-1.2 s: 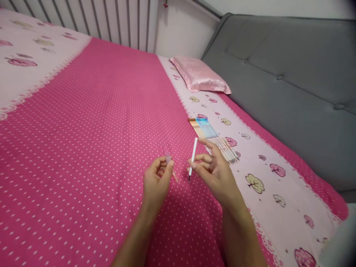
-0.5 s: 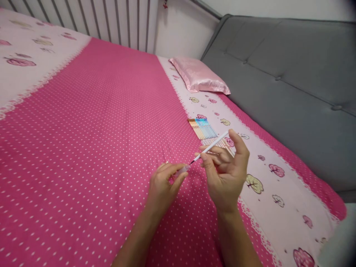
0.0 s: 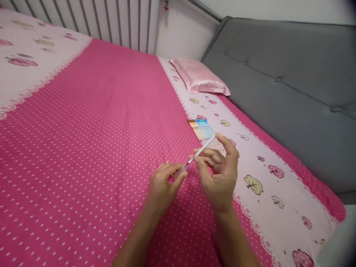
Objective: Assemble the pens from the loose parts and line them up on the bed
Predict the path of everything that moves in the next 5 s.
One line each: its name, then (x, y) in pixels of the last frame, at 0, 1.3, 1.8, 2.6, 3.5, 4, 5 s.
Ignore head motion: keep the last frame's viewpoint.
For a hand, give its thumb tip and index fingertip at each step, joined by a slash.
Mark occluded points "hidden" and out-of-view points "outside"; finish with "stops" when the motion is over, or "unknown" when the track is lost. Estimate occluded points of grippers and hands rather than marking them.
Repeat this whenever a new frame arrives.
pink patterned pen barrel: hidden (170, 169) (207, 142) (201, 142) (194, 144) stops
white pen refill: (201, 149) (161, 148) (182, 158) (188, 161) (185, 161) (186, 161) hidden
translucent pen grip section: (182, 170) (163, 160) (179, 167) (183, 169) (182, 169) (182, 169) (184, 171)
left hand: (186, 173)/(187, 168) (168, 161)/(163, 156) (181, 169)/(183, 164) (184, 171)/(187, 165) (184, 171)/(186, 164) (183, 171)/(188, 173) (185, 173)/(190, 174)
right hand: (199, 158)/(216, 134) (169, 177)/(171, 170) (204, 144)/(202, 142) (196, 150)/(195, 148) (189, 154)/(189, 148) (187, 158)/(187, 150) (186, 162)/(188, 153)

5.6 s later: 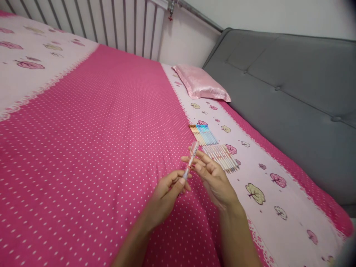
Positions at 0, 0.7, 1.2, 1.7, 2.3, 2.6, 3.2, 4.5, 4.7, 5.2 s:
pink patterned pen barrel: (194, 152) (198, 155) (197, 156) (199, 156) (198, 157) (199, 158) (198, 158) (196, 157) (196, 157) (193, 156)
translucent pen grip section: (185, 177) (187, 179) (187, 179) (189, 180) (188, 180) (189, 182) (188, 182) (187, 194) (188, 194) (186, 189)
left hand: (184, 178)/(191, 183) (187, 180)/(193, 187) (187, 181)/(191, 190) (189, 183)/(195, 185) (189, 181)/(194, 188) (191, 184)/(196, 182) (189, 182)/(196, 185) (189, 184)/(200, 187) (191, 186)/(201, 187) (191, 183)/(192, 190)
right hand: (195, 163)/(191, 149) (188, 171)/(189, 154) (192, 170)/(189, 152) (191, 171)/(190, 153) (190, 173)/(189, 153) (189, 174)/(190, 154) (190, 174)/(189, 155) (192, 174)/(185, 156) (192, 175)/(185, 159) (189, 172)/(186, 161)

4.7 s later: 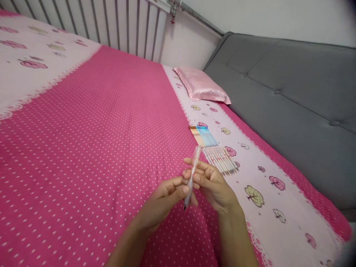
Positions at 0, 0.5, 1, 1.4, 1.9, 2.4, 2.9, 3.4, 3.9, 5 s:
pink patterned pen barrel: (196, 159) (193, 157) (190, 156) (170, 149) (154, 147) (160, 146) (208, 158) stops
translucent pen grip section: (188, 195) (186, 189) (185, 179) (176, 176) (170, 171) (175, 168) hidden hidden hidden hidden
left hand: (191, 187)/(201, 188) (190, 184)/(192, 191) (188, 182)/(191, 181) (181, 173)/(181, 168) (171, 166)/(168, 165) (176, 169)/(172, 164) (176, 170)/(173, 169) (176, 170)/(173, 170) (175, 170)/(172, 170) (156, 170)/(157, 167)
right hand: (192, 176)/(185, 160) (189, 173)/(186, 162) (185, 171)/(184, 163) (179, 178)/(178, 161) (174, 180)/(173, 173) (179, 174)/(176, 174) (215, 166)/(214, 167) (218, 173)/(215, 176) (214, 173)/(215, 176) (186, 210)/(183, 202)

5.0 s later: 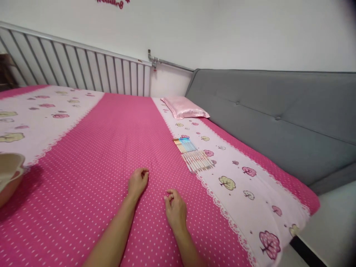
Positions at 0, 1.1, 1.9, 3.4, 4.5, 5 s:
left hand: (147, 172)/(148, 171) (121, 213)/(123, 195) unknown

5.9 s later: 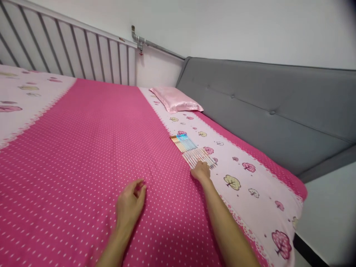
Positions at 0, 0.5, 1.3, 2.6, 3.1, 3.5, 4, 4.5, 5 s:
bunch of pink pens: (190, 161) (187, 161) (131, 196) (129, 198) (130, 202) (130, 201) (130, 201) (128, 201) (126, 201)
pink patterned pen barrel: hidden hidden hidden (132, 172) (127, 174) (126, 173) (121, 175) (116, 178) (113, 177)
translucent pen grip section: hidden hidden hidden (146, 183) (143, 188) (142, 188) (142, 187) (140, 185) (138, 185)
left hand: (146, 185)/(143, 181) (147, 186)/(145, 184) (130, 182)/(131, 179) (131, 185)/(133, 180) (137, 182)/(138, 178) (137, 181)/(139, 178) (135, 179)/(136, 179) (132, 178)/(132, 180) (129, 178)/(131, 178)
right hand: (193, 169)/(200, 163) (195, 169)/(195, 164) (139, 188)/(130, 198) (146, 184)/(143, 191) (144, 188)/(138, 193) (143, 188)/(139, 194) (136, 195)/(144, 183) (139, 190)/(142, 184) (139, 191)/(142, 186)

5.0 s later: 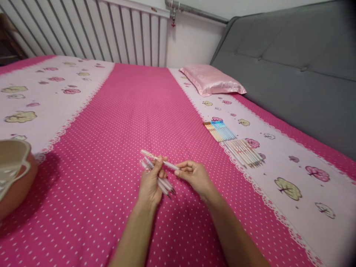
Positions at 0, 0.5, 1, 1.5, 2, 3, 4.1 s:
bunch of pink pens: (159, 179) (157, 177) (155, 177) (155, 176) (147, 175) (153, 177) (153, 173)
pink patterned pen barrel: (149, 155) (146, 154) (144, 155) (143, 153) (134, 153) hidden hidden
translucent pen grip section: (172, 166) (169, 165) (169, 166) (170, 165) (174, 167) (186, 167) (175, 163)
white pen refill: hidden hidden hidden hidden (159, 163) (177, 175) hidden
left hand: (164, 158)/(165, 159) (159, 156)/(161, 156) (158, 157)/(157, 160) (158, 156)/(158, 157) (150, 155)/(147, 157) (161, 160)/(162, 164) (161, 160)/(164, 156)
right hand: (174, 172)/(175, 168) (175, 167)/(172, 167) (172, 171)/(172, 166) (169, 174)/(172, 163) (174, 171)/(174, 166) (186, 158)/(183, 162) (177, 173)/(172, 179)

